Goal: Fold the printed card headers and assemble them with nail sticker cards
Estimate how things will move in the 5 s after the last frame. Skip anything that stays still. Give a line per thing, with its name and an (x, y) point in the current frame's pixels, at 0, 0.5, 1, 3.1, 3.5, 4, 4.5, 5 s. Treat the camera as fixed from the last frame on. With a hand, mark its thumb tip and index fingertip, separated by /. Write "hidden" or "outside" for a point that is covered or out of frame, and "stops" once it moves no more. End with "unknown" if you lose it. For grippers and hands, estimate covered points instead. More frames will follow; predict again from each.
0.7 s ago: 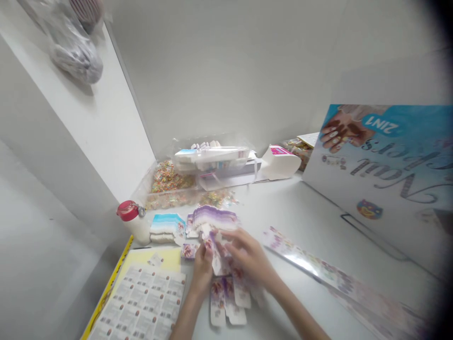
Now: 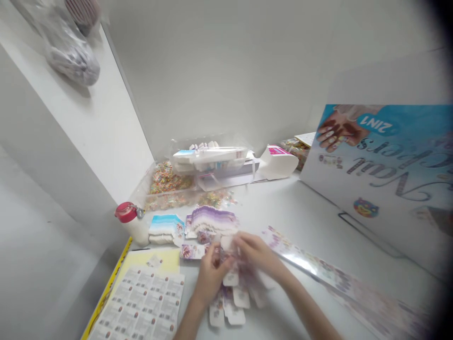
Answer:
purple floral card header: hidden hidden hidden (212, 258) (222, 261) (226, 261) (229, 266) (229, 268)
left hand: (233, 257)/(230, 246) (237, 265)/(233, 252) (232, 261)/(225, 248) (205, 255)/(214, 241) (229, 267)/(223, 260) (233, 262)/(225, 249) (234, 264)/(230, 256) (231, 262)/(220, 249)
right hand: (235, 237)/(236, 251) (234, 252)/(229, 240) (231, 248)/(232, 251) (222, 258)/(210, 246) (224, 263)/(225, 266) (232, 243)/(227, 248) (233, 251)/(232, 254) (227, 253)/(231, 255)

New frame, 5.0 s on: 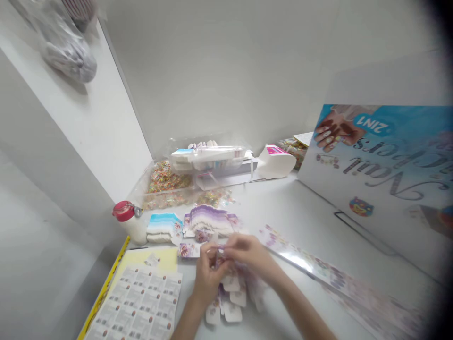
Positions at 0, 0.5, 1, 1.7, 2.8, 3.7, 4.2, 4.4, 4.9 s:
purple floral card header: hidden hidden (234, 224) (213, 243) (230, 260) (226, 262) (227, 270) (227, 275) (227, 275)
left hand: (228, 261)/(217, 247) (216, 250)/(216, 248) (204, 239)/(207, 243) (214, 240)/(216, 231) (234, 262)/(228, 245) (224, 255)/(222, 249) (224, 254)/(225, 249) (221, 256)/(227, 252) (214, 243)/(213, 229)
right hand: (224, 251)/(228, 253) (225, 244)/(217, 243) (240, 232)/(236, 237) (226, 238)/(220, 239) (232, 250)/(224, 236) (233, 235)/(232, 253) (233, 234)/(229, 236) (235, 240)/(230, 242) (236, 230)/(233, 223)

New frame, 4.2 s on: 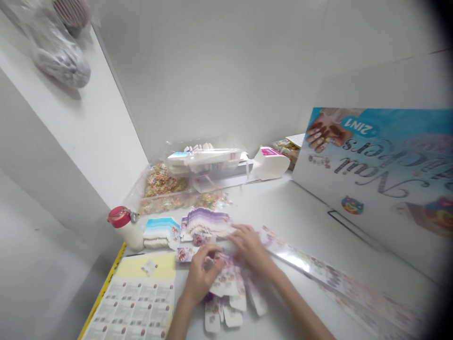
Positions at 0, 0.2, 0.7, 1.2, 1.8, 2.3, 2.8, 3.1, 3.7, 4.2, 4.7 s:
purple floral card header: hidden hidden (219, 227) (205, 248) (211, 257) (208, 256) (216, 256) (223, 259) (226, 266) (225, 268) (219, 281)
left hand: (222, 258)/(223, 253) (219, 260)/(225, 255) (212, 247)/(210, 233) (201, 245)/(196, 229) (217, 260)/(220, 248) (209, 249)/(214, 243) (223, 255)/(222, 240) (227, 259)/(228, 260) (227, 260)/(225, 253) (221, 258)/(219, 252) (212, 249)/(215, 253)
right hand: (231, 237)/(227, 239) (233, 242)/(228, 245) (232, 233)/(230, 226) (212, 261)/(220, 257) (221, 250)/(210, 246) (215, 255)/(205, 245) (223, 246)/(218, 250) (229, 239)/(224, 248) (228, 244)/(226, 253) (225, 245)/(229, 261) (230, 237)/(226, 239)

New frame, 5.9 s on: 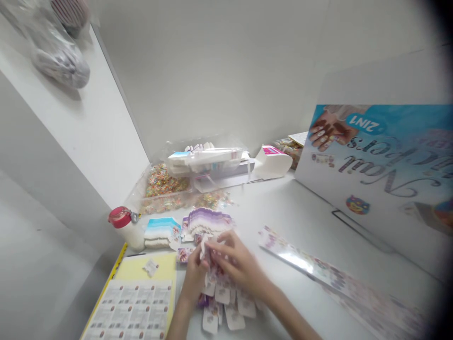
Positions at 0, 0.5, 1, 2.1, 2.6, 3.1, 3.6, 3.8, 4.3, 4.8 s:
purple floral card header: (207, 258) (216, 260) (221, 259) (221, 266) (220, 282) hidden hidden hidden hidden hidden
purple floral card header: hidden hidden hidden hidden hidden (219, 227) (202, 256) (207, 255) (225, 263) (221, 259)
left hand: (208, 259)/(212, 246) (224, 260)/(222, 254) (228, 266)/(215, 243) (219, 258)/(218, 253) (221, 254)/(226, 253) (212, 250)/(212, 237) (199, 255)/(202, 248) (212, 259)/(211, 247) (231, 269)/(232, 267) (224, 260)/(221, 253)
right hand: (218, 256)/(205, 243) (222, 256)/(220, 263) (226, 247)/(221, 239) (224, 246)/(226, 261) (233, 238)/(229, 244) (235, 233)/(231, 224) (221, 247)/(214, 246) (217, 257)/(206, 247) (227, 247)/(230, 261) (227, 242)/(223, 248)

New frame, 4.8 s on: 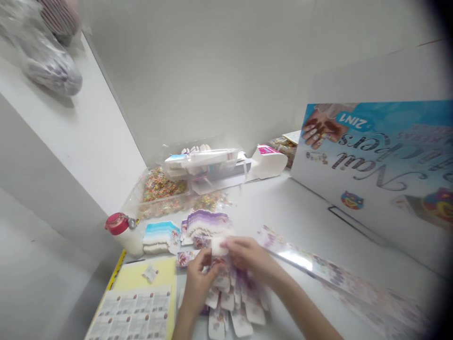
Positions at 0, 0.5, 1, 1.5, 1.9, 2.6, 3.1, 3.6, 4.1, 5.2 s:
purple floral card header: (221, 262) (224, 270) (224, 272) (222, 271) (222, 277) (222, 277) hidden hidden hidden hidden
purple floral card header: hidden hidden hidden hidden hidden (223, 228) (206, 240) (207, 258) (218, 265) (225, 274)
left hand: (223, 263)/(220, 256) (224, 265)/(221, 256) (226, 266)/(218, 251) (216, 258)/(213, 249) (207, 251)/(203, 241) (202, 249)/(202, 241) (205, 253)/(201, 236) (203, 263)/(207, 251) (225, 265)/(228, 271) (225, 267)/(224, 260)
right hand: (226, 244)/(222, 250) (226, 252)/(222, 252) (224, 253)/(231, 258) (225, 254)/(216, 252) (244, 239)/(244, 249) (234, 236)/(228, 238) (227, 240)/(216, 237) (222, 253)/(211, 246) (225, 247)/(230, 259) (223, 255)/(225, 255)

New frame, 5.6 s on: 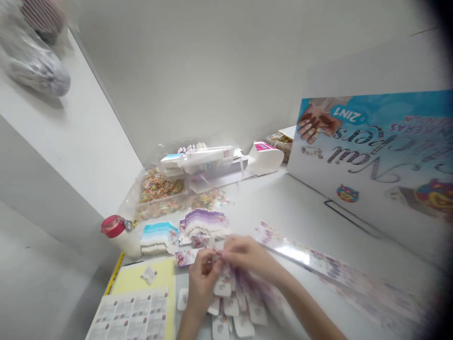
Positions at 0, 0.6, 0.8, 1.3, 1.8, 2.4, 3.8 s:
purple floral card header: hidden hidden hidden (219, 225) (209, 221) (206, 253) (225, 273)
left hand: (218, 261)/(216, 256) (202, 246)/(203, 241) (205, 249)/(206, 242) (206, 248)/(210, 245) (207, 251)/(205, 237) (200, 254)/(203, 249) (226, 268)/(222, 258)
right hand: (221, 255)/(225, 264) (237, 243)/(236, 252) (232, 238)/(228, 246) (233, 240)/(224, 239) (232, 230)/(222, 222) (217, 253)/(206, 235) (224, 251)/(226, 258)

